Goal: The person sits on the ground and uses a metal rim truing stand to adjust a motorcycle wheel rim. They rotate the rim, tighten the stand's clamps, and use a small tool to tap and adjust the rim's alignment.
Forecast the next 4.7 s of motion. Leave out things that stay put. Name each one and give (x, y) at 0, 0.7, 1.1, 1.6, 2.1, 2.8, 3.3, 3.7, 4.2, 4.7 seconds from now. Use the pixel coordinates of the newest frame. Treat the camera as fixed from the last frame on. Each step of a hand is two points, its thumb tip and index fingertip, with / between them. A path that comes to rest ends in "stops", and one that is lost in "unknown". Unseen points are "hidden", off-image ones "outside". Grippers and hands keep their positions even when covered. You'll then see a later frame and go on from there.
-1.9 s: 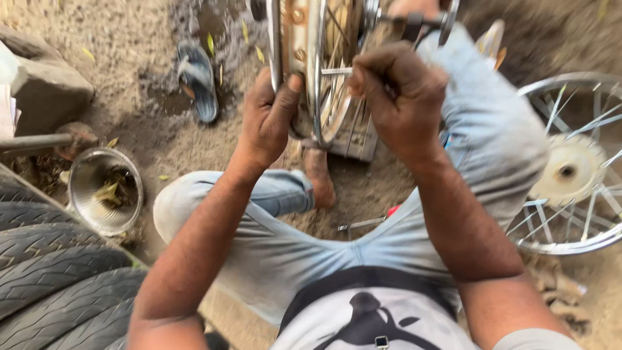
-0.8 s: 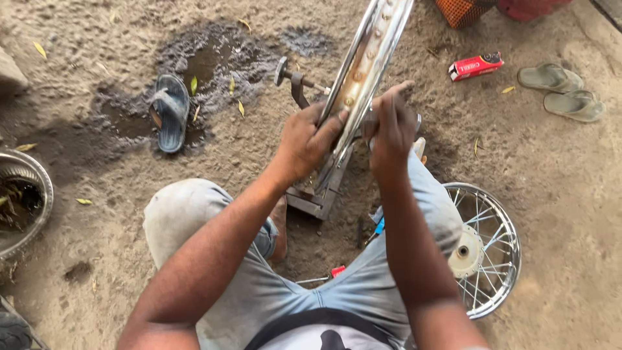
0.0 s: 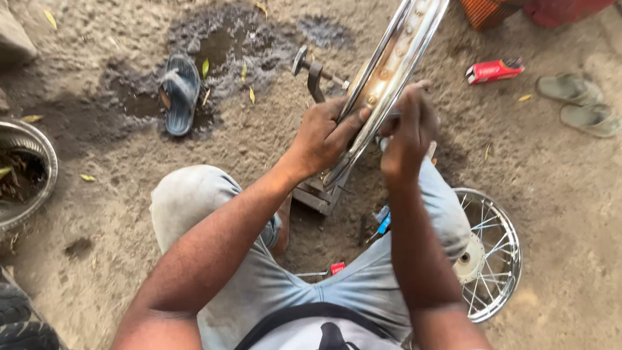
chrome spoked motorcycle wheel: (384, 78) (391, 75) (390, 71) (375, 106) (379, 95) (394, 73) (378, 101) (377, 105) stops
small metal spoke wrench: hidden hidden hidden hidden (389, 124) (383, 135) (379, 142) (411, 131) (408, 128) (400, 113)
left hand: (365, 109)/(365, 113) (366, 111)/(364, 123) (368, 109)/(364, 115) (373, 96)/(367, 117) (359, 117)/(363, 103) (365, 117)/(366, 111) (355, 112)/(360, 112) (358, 113)/(363, 109) (359, 123)/(361, 109) (360, 125)/(362, 114)
right hand: (401, 97)/(388, 105) (409, 110)/(392, 117) (401, 113)/(391, 115) (378, 152)/(376, 154) (394, 132)/(393, 128) (387, 132)/(385, 132) (377, 140)/(375, 138) (401, 129)/(397, 132) (389, 125)/(393, 119) (408, 114)/(406, 121)

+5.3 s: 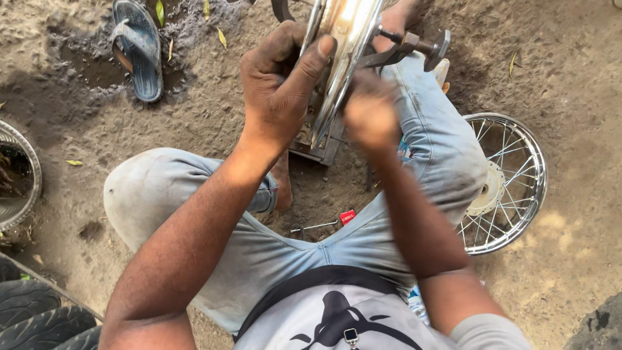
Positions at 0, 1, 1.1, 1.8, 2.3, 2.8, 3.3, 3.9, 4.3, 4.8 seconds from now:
chrome spoked motorcycle wheel: (342, 49) (344, 41) (347, 29) outside outside outside outside outside outside (364, 12)
small metal spoke wrench: hidden hidden hidden hidden (381, 46) (375, 47) (368, 48) (389, 66) (402, 53) (417, 37)
left hand: (324, 46)/(327, 45) (331, 60)/(332, 53) (333, 59)/(330, 58) (338, 55)/(331, 35) (340, 56)/(335, 42) (338, 43)/(332, 38) (333, 52)/(336, 36) (334, 53)/(335, 53) (336, 47)/(337, 38) (334, 50)/(345, 12)
right hand: (349, 75)/(338, 91) (380, 58)/(385, 73) (369, 75)/(366, 88) (373, 21)/outside (384, 37)/(395, 22) (346, 91)/(346, 91) (374, 38)/(372, 30) (370, 53)/(385, 60) (357, 79)/(353, 89) (408, 49)/(403, 50)

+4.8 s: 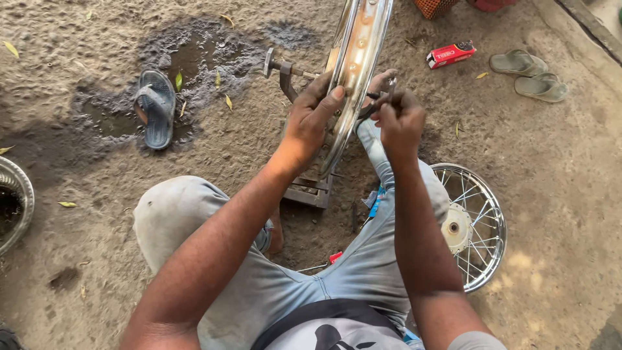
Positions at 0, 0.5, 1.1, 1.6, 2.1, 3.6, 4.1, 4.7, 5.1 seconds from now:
chrome spoked motorcycle wheel: (355, 73) (345, 60) (347, 67) (337, 74) stops
small metal spoke wrench: (389, 92) hidden hidden (374, 174) hidden hidden hidden hidden hidden
metal rim truing stand: (316, 165) (322, 154) stops
left hand: (338, 92)/(342, 73) (349, 99)/(339, 72) (344, 104)/(341, 68) (286, 188)/(292, 154) (302, 207)/(304, 178) (325, 186)/(313, 178) stops
right hand: (384, 100)/(380, 101) (358, 83)/(358, 71) (359, 90)/(357, 77) (361, 170)/(363, 168) (338, 170)/(340, 174) (340, 170)/(342, 179) stops

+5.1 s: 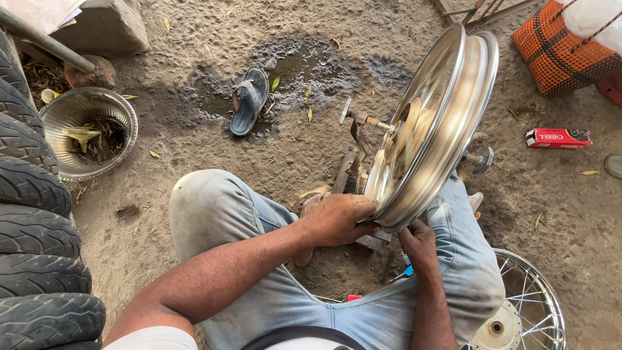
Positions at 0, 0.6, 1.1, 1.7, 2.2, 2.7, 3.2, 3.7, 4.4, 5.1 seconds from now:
chrome spoked motorcycle wheel: (430, 129) (430, 129) (430, 129) (430, 129) (394, 187) (394, 199) (376, 182) (383, 169) (409, 149) (423, 123)
small metal spoke wrench: hidden hidden hidden hidden hidden (398, 228) (394, 225) (392, 225) (427, 208) (427, 183)
left hand: (377, 230)/(369, 216) (376, 229)/(372, 214) (375, 229)/(370, 213) (378, 222)/(377, 214) (364, 227)/(366, 212) (372, 218)/(375, 209) (357, 230)/(362, 226) (351, 217)/(355, 210) (382, 184)/(380, 177) (403, 176)/(393, 163)
right hand: (396, 216)/(398, 231) (395, 217)/(397, 230) (395, 215)/(396, 227) (394, 215)/(396, 221) (389, 225)/(396, 230) (385, 226)/(391, 235) (384, 224)/(390, 230) (382, 223)/(391, 230) (431, 204)/(429, 206) (425, 187)/(437, 178)

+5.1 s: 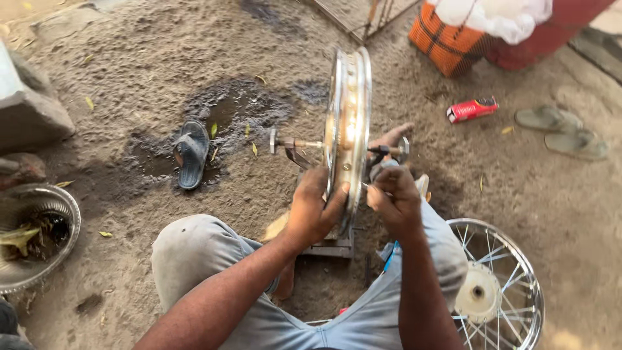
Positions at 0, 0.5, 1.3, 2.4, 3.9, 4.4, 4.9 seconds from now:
chrome spoked motorcycle wheel: (347, 136) (349, 141) (351, 137) (353, 135) (348, 155) (352, 137) (354, 135)
small metal spoke wrench: (369, 187) hidden hidden hidden (372, 177) (378, 174) (384, 171)
left hand: (344, 187)/(334, 177) (346, 184)/(341, 179) (345, 174)/(345, 174) (348, 170)/(345, 166) (342, 178)/(342, 165) (347, 179)/(343, 173) (348, 180)/(335, 164)
right hand: (369, 190)/(376, 180) (363, 149)/(364, 145) (369, 135)/(369, 147) (377, 131)/(375, 149) (375, 177)/(374, 180) (364, 187)/(363, 184) (372, 170)/(372, 165)

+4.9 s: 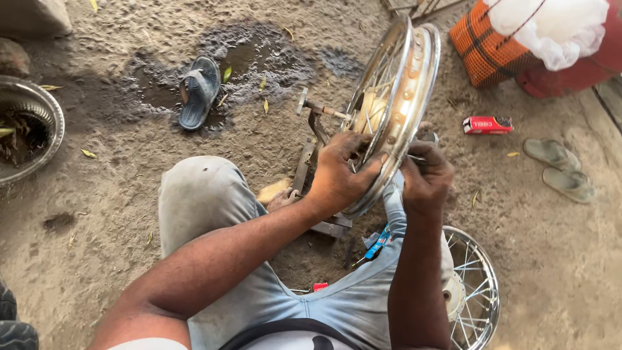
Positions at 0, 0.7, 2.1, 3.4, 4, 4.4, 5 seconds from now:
chrome spoked motorcycle wheel: (392, 115) (387, 115) (380, 115) (376, 113) (380, 114) stops
small metal spoke wrench: (416, 158) (424, 153) hidden (432, 135) (428, 142) (425, 147) (407, 178)
left hand: (381, 158)/(371, 139) (385, 162)/(371, 143) (384, 151)/(378, 143) (390, 151)/(382, 145) stops
right hand: (404, 155)/(406, 149) (411, 151)/(412, 148) (390, 160)/(377, 154) (440, 127)/(445, 124) (418, 165)/(421, 161) (436, 144)/(440, 139) (414, 169)/(418, 165)

